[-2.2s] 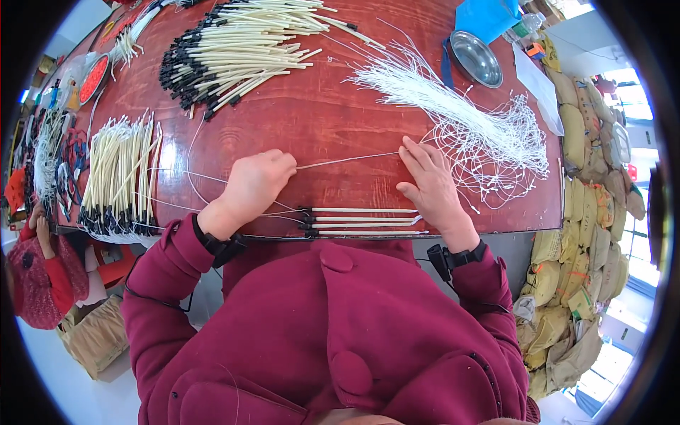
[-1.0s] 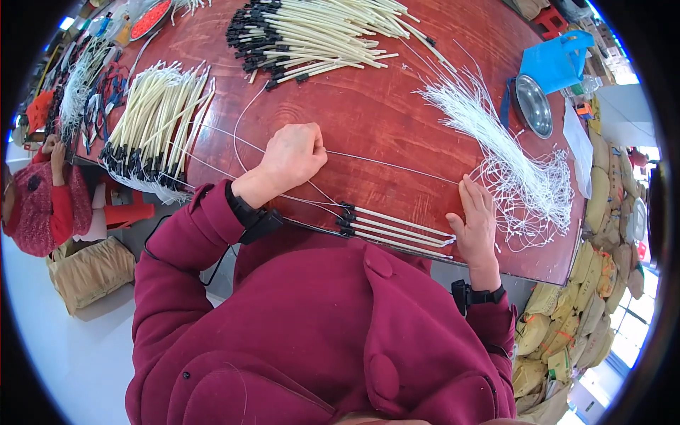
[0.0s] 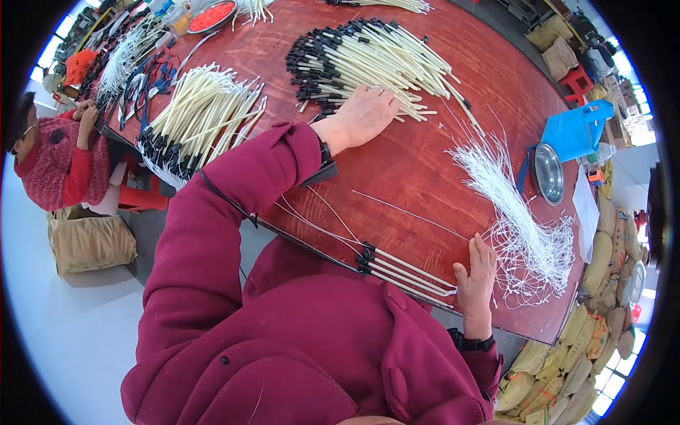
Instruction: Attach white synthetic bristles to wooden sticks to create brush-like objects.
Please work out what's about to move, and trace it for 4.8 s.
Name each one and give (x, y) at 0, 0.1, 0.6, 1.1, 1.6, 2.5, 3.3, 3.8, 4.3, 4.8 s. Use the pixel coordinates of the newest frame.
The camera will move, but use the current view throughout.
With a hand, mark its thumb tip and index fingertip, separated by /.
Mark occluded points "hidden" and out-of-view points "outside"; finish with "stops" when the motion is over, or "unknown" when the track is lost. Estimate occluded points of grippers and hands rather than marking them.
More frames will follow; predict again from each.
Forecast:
white synthetic strand: (412, 215) (413, 214) (412, 215) (411, 214) (411, 214) (441, 230) (409, 216) (316, 204) (330, 219) hidden
pale stick with black tip: hidden hidden (358, 107) (298, 129) (286, 178) (390, 196) (408, 215) (408, 260) (414, 267) (414, 267)
white synthetic strand: hidden hidden hidden hidden hidden hidden hidden (468, 224) (468, 224) (482, 225)
left hand: (385, 114)/(386, 110) (384, 114)/(387, 109) (383, 110)/(393, 96) (340, 135)/(344, 129) (321, 186)/(323, 183) (415, 223)/(415, 221) (371, 203)/(373, 188) (238, 145)/(234, 142) (381, 183)/(384, 168) (459, 239)/(461, 236)

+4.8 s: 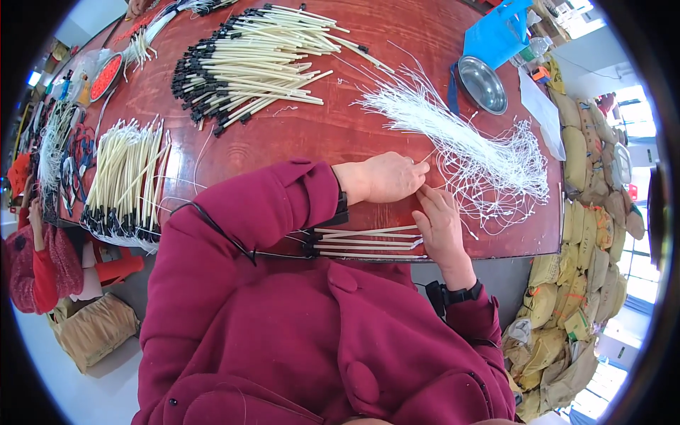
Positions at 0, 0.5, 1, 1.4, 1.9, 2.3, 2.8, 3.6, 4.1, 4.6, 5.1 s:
white synthetic strand: (427, 161) (405, 183) (353, 184) (347, 187) (360, 175) (359, 196) (349, 178) (345, 177) stops
pale stick with black tip: hidden hidden hidden hidden hidden hidden hidden hidden (275, 99) (232, 153) (218, 191)
left hand: (409, 185)/(410, 180) (390, 184)/(387, 178) (303, 186)/(300, 186) (322, 188)/(317, 186) (289, 172)/(283, 174) (296, 173)/(291, 174) (292, 170)/(287, 173) (277, 166)/(265, 165) (307, 105)/(309, 100) (267, 153)/(272, 149) (246, 184)/(250, 177)
right hand: (414, 215)/(421, 192) (415, 212)/(419, 191) (428, 205)/(434, 180) (393, 220)/(405, 173) (421, 222)/(435, 181) (426, 220)/(431, 170) (402, 235)/(408, 185) (411, 219)/(418, 179) (413, 215)/(418, 180) stops

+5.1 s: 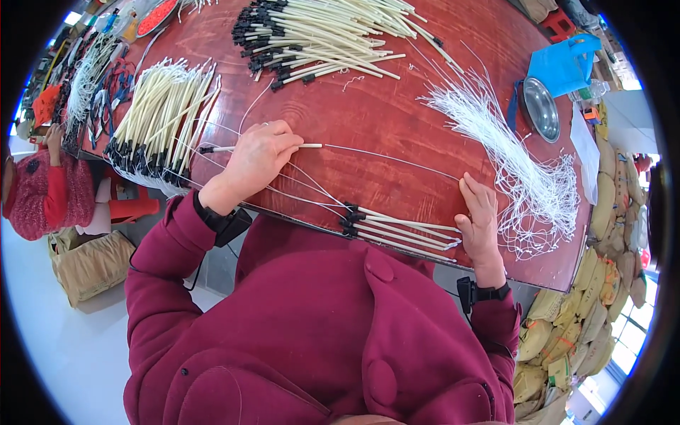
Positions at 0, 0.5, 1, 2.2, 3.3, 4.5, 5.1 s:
pale stick with black tip: (406, 222) (406, 222) (406, 222) (406, 222) (407, 236) stops
white synthetic strand: (395, 158) (395, 159) (431, 168) (287, 177) hidden hidden hidden
pale stick with black tip: (261, 148) (265, 147) (373, 147) (409, 207) (406, 232) stops
white synthetic strand: hidden hidden hidden hidden (476, 154) (446, 176) (412, 175)
left hand: (293, 147)/(298, 141) (298, 146)/(303, 140) (403, 177)/(406, 172) (178, 129)/(173, 126) (384, 204)/(392, 188) (433, 156)/(440, 146) (367, 168)/(366, 163)
right hand: (452, 215)/(463, 181) (451, 213)/(463, 181) (419, 213)/(439, 168) (448, 211)/(450, 205) (481, 166)/(487, 160) (470, 194)/(476, 183) (445, 203)/(455, 173)

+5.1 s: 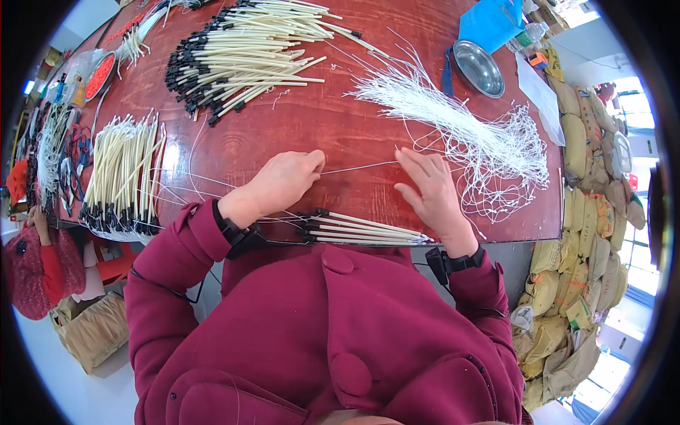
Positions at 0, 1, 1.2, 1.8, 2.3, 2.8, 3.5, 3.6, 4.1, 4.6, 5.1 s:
white synthetic strand: (359, 168) (335, 165) (337, 164) (333, 163) (332, 161) (332, 157) (333, 151) (335, 156) (355, 163) (365, 155) (355, 155)
pale stick with black tip: hidden hidden (266, 83) (203, 148) (203, 179) (208, 177) (211, 174) (215, 170) (262, 167) (250, 168) (246, 170)
left hand: (315, 173)/(313, 168) (297, 121)/(293, 111) (309, 90)/(308, 85) (263, 136)/(266, 131) (258, 166)/(258, 164) (264, 166)/(264, 162) (269, 161)/(271, 156) (272, 161)/(276, 153) (311, 178)/(338, 161) (292, 179)/(317, 162) (289, 178)/(314, 159)
right hand: (400, 186)/(402, 154) (394, 203)/(393, 165) (394, 203)/(394, 165) (392, 200)/(393, 164) (392, 199)/(393, 163) (391, 198)/(393, 163) (392, 198)/(392, 165) (392, 200)/(390, 167) (374, 201)/(372, 161) (398, 197)/(411, 148) (385, 201)/(394, 147)

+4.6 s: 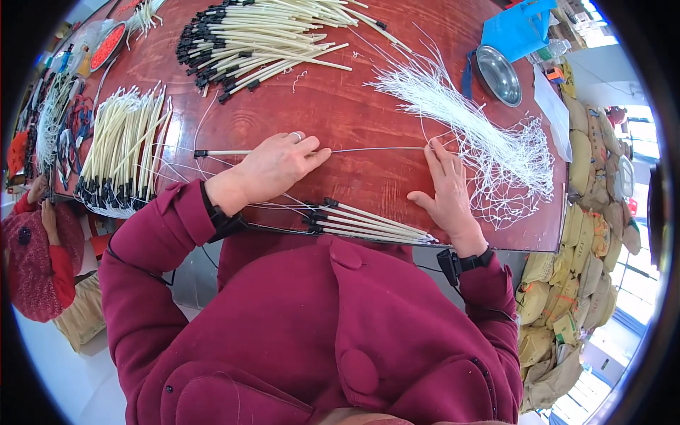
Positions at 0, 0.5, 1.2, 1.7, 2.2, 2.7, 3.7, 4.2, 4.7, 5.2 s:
white synthetic strand: (377, 149) (366, 148) (398, 155) (331, 144) (288, 166) (243, 181) hidden hidden hidden hidden
pale stick with black tip: (261, 152) (259, 154) (327, 143) (332, 143) (344, 163) (368, 205) (383, 211) stops
white synthetic strand: hidden hidden hidden hidden hidden hidden (445, 179) (365, 131) (353, 141) (357, 142)
left hand: (300, 167)/(328, 151) (298, 165)/(325, 148) (371, 170)/(375, 156) (281, 147)/(279, 134) (287, 167)/(292, 143) (155, 157)/(155, 144) (425, 188)/(427, 179) (303, 142)/(303, 138) (300, 140)/(301, 137) (292, 130)/(292, 117)
right hand: (406, 194)/(424, 146) (393, 197)/(407, 143) (387, 192)/(409, 137) (368, 170)/(374, 124) (369, 167)/(371, 158) (392, 213)/(392, 195) (448, 179)/(460, 151) (403, 175)/(414, 133) (398, 178)/(405, 134) (405, 188)/(415, 148)

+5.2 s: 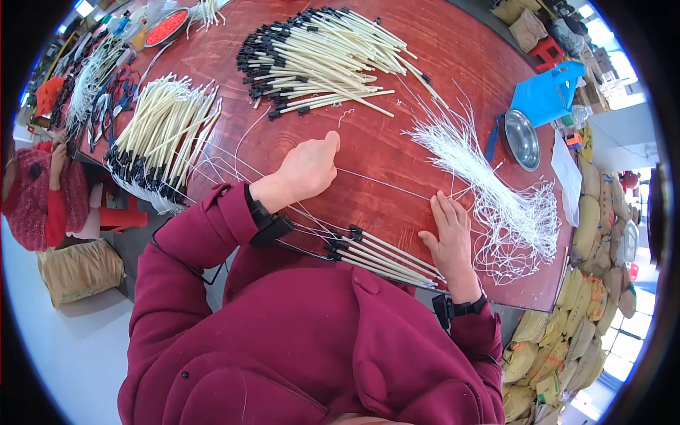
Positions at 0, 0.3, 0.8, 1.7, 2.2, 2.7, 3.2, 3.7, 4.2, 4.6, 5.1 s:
white synthetic strand: (385, 184) (382, 183) (379, 184) (375, 180) (376, 183) (376, 184) (380, 183) (419, 194) (363, 166) (362, 157) (354, 153)
pale stick with black tip: hidden hidden (337, 102) (261, 157) (266, 154) (266, 154) (275, 153) (360, 168) (361, 165) (360, 156) (359, 154)
left hand: (328, 160)/(331, 148) (325, 158)/(326, 145) (373, 112)/(374, 108) (290, 159)/(291, 154) (297, 156)/(298, 154) (295, 156)/(298, 151) (301, 163)/(303, 163) (392, 210)/(394, 204) (312, 146)/(319, 133) (311, 147)/(313, 139) (313, 154)/(310, 148)
right hand: (420, 233)/(435, 198) (418, 236)/(433, 199) (419, 236)/(433, 199) (412, 236)/(434, 198) (410, 237)/(434, 198) (409, 239)/(433, 198) (407, 240)/(434, 197) (394, 242)/(425, 192) (400, 212)/(412, 172) (402, 203)/(409, 165) (382, 174)/(380, 154)

